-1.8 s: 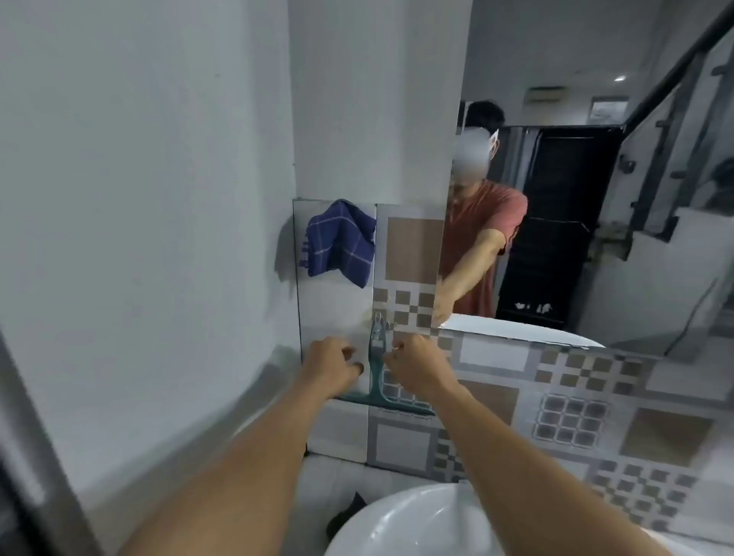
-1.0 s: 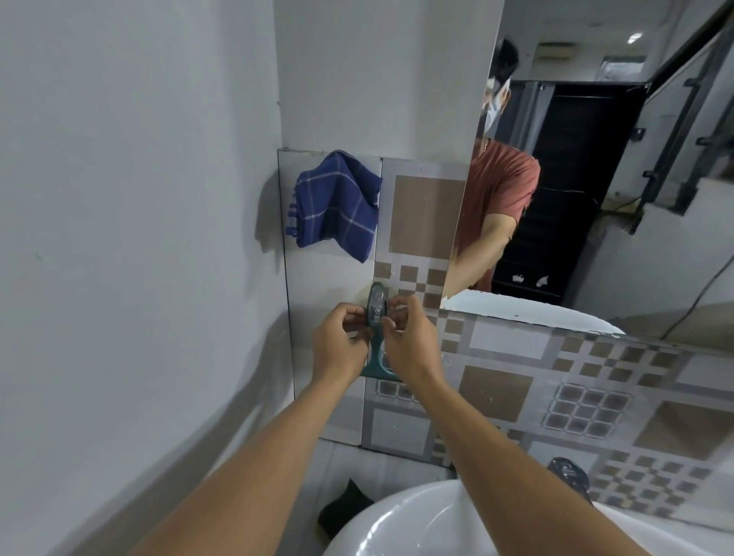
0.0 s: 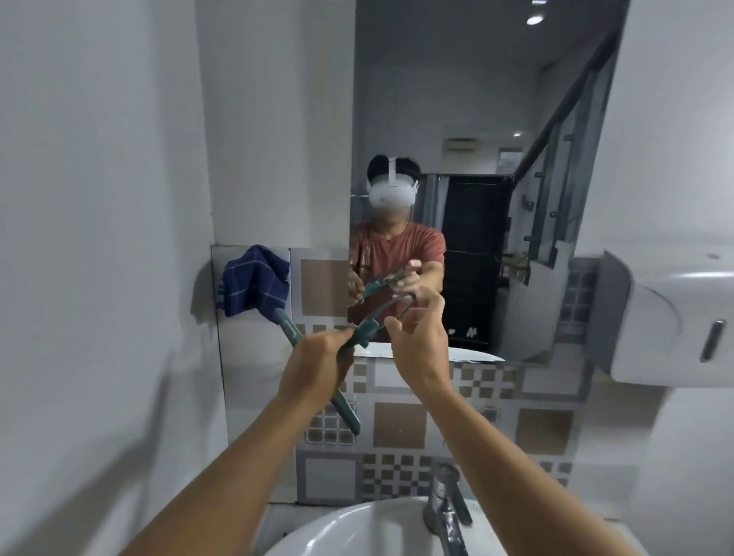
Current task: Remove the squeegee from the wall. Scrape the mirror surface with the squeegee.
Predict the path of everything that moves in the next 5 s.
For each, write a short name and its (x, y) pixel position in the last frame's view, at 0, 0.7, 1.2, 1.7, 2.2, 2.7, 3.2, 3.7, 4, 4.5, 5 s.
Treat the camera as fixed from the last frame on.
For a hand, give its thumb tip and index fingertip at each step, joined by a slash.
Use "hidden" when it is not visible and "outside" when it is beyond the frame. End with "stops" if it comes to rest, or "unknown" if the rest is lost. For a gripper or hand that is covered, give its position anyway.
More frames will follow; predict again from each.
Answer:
teal squeegee: (356, 338) (412, 202) (408, 100) (416, 83) (481, 76) (539, 79) (558, 100) (554, 122) (550, 129) (513, 163) (461, 172)
left hand: (352, 342)/(358, 334) (401, 235)/(396, 215) (404, 244)/(397, 204) (403, 246)/(397, 196) (402, 251)/(397, 200) (402, 251)/(397, 200) (399, 253)/(396, 203) (395, 252)/(394, 203) (388, 275)/(388, 226) (384, 283)/(390, 235) (382, 294)/(385, 243)
right hand: (391, 320)/(412, 291) (447, 224)/(454, 203) (440, 110)/(438, 91) (451, 88)/(440, 70) (516, 94)/(508, 73) (574, 97)/(569, 75) (577, 130)/(576, 112) (555, 163)/(565, 140) (543, 168)/(553, 142) (487, 191)/(512, 172) (427, 193)/(446, 186)

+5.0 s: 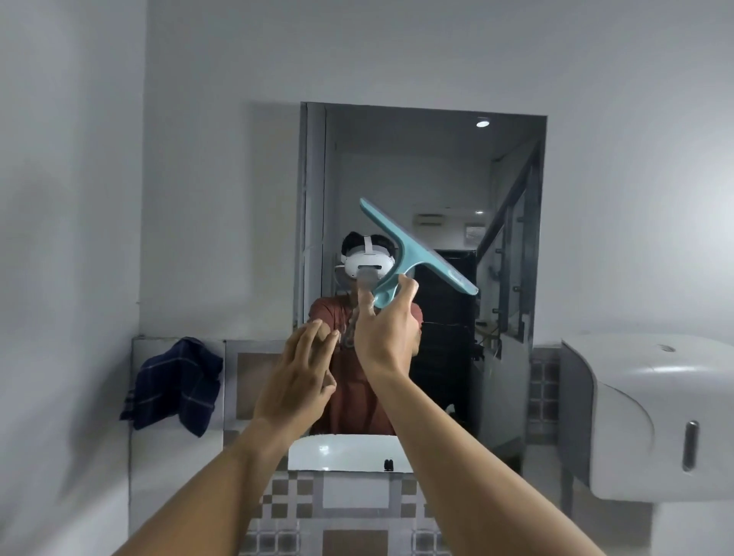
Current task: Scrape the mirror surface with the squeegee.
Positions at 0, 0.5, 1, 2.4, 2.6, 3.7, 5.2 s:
teal squeegee: (405, 265) (379, 261) (375, 271) (471, 285) (482, 292) (448, 367) (426, 388)
left hand: (329, 393)/(332, 334) (329, 404)/(330, 339) (330, 402)/(331, 339) (343, 342)/(337, 304) (342, 339)/(341, 294) (331, 289)/(334, 252) (335, 344)/(333, 302)
right hand: (370, 286)/(391, 278) (353, 300)/(381, 272) (385, 314)/(388, 285) (511, 318)/(495, 280) (518, 327)/(507, 290) (414, 394)/(452, 361) (473, 430)/(436, 383)

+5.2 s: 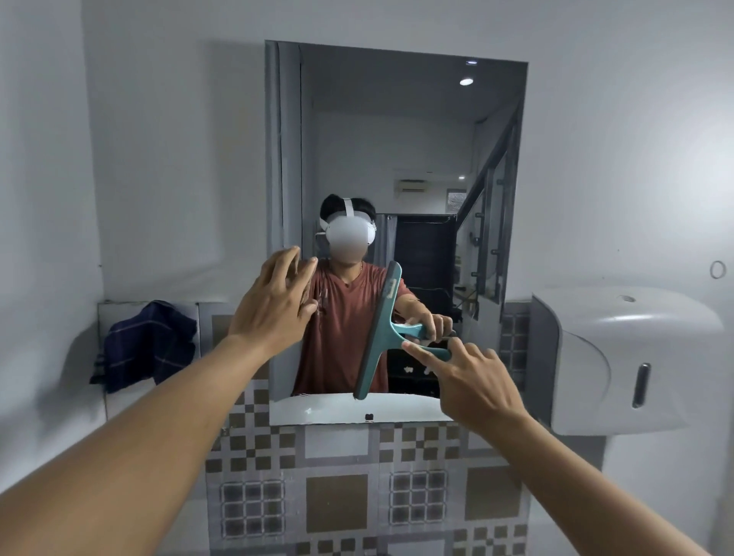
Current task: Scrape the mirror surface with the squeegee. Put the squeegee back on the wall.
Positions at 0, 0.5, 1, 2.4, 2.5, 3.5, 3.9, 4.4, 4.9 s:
teal squeegee: (401, 343) (439, 340) (458, 360) (330, 433) (322, 440) (319, 476) (355, 496) (367, 494) (308, 498)
left hand: (311, 303)/(308, 261) (306, 291)/(312, 255) (314, 271)/(318, 232) (304, 271)/(308, 230) (304, 277)/(301, 241) (307, 285)/(298, 240) (324, 400)/(335, 381) (368, 488)/(381, 476) (314, 495)/(331, 472)
right hand: (445, 379)/(411, 337) (483, 376)/(448, 332) (461, 405)/(467, 359) (292, 462)/(335, 427) (283, 474)/(326, 434) (321, 536)/(328, 479) (372, 521)/(374, 498) (402, 496)/(410, 454) (337, 437)/(365, 370)

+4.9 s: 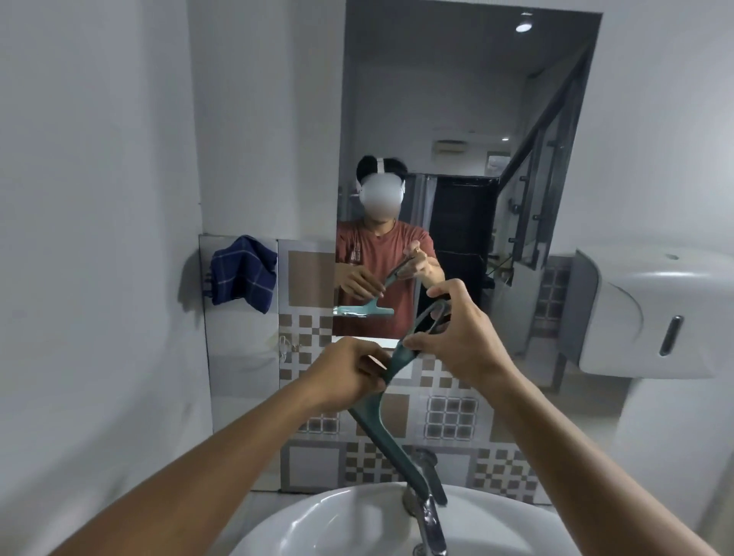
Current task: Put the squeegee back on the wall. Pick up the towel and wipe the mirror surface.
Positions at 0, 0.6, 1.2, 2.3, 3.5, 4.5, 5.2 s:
teal squeegee: (387, 376) (313, 391) (269, 380) (266, 375) (265, 332) (265, 332) hidden
blue checked towel: (242, 273) (242, 273) (242, 273) (242, 273) (262, 265) (426, 157) (397, 29)
left hand: (382, 385)/(395, 371) (318, 366)/(323, 327) (277, 369)/(280, 330) (263, 376)/(268, 346) (247, 240)/(258, 228) (418, 126)/(426, 135) (388, 165)/(381, 133)
right hand: (404, 343)/(428, 295) (333, 344)/(334, 311) (291, 359)/(287, 329) (294, 362)/(287, 334) (279, 231)/(274, 231) (412, 172)/(446, 130) (376, 56)/(373, 12)

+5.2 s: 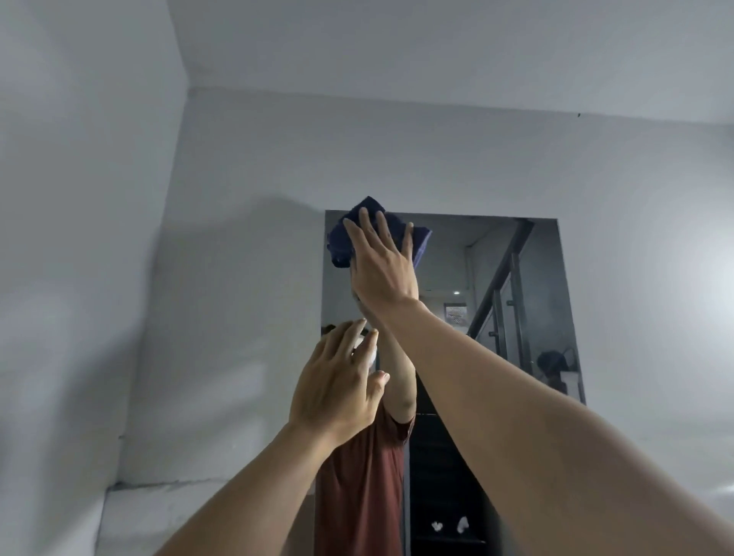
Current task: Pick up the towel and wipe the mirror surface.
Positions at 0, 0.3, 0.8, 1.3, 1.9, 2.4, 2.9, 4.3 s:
blue checked towel: (377, 237) (361, 243) (356, 266) (375, 236) (431, 238) (495, 244) (537, 268) (362, 279)
left hand: (381, 370)/(368, 332) (377, 376)/(365, 336) (377, 376)/(363, 335) (378, 378)/(362, 338) (376, 378)/(362, 337) (379, 379)/(364, 336) (380, 381)/(363, 339) (369, 515)/(364, 454)
right hand: (357, 258)/(351, 224) (322, 256)/(325, 221) (331, 289)/(311, 258) (345, 243)/(341, 211) (399, 234)/(405, 203) (465, 236)/(476, 205) (509, 254)/(526, 227) (332, 295)/(340, 250)

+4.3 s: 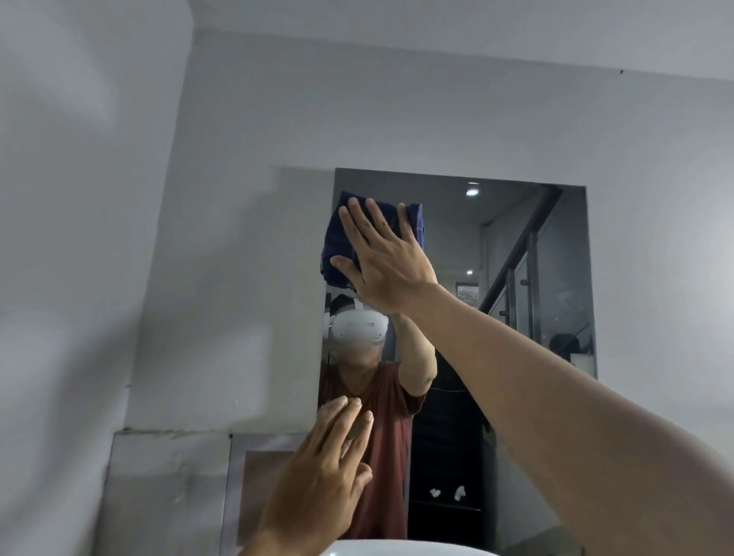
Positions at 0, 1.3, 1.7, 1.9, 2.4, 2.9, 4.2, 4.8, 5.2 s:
blue checked towel: (370, 241) (498, 299) (548, 310) (560, 329) (563, 388) (539, 404) (363, 445) (461, 380) (531, 385)
left hand: (366, 474)/(364, 416) (368, 469)/(379, 389) (370, 473)/(379, 388) (369, 469)/(379, 388) (384, 453)/(383, 389) (377, 311)/(388, 265) (368, 302)/(377, 260) (368, 305)/(377, 261) (384, 338)/(384, 280)
right hand: (339, 256)/(349, 210) (464, 312)/(472, 268) (517, 309)/(534, 270) (533, 321)/(553, 287) (538, 378)/(566, 345) (510, 391)/(540, 361) (341, 476)/(324, 429) (430, 393)/(434, 345) (507, 388)/(519, 347)

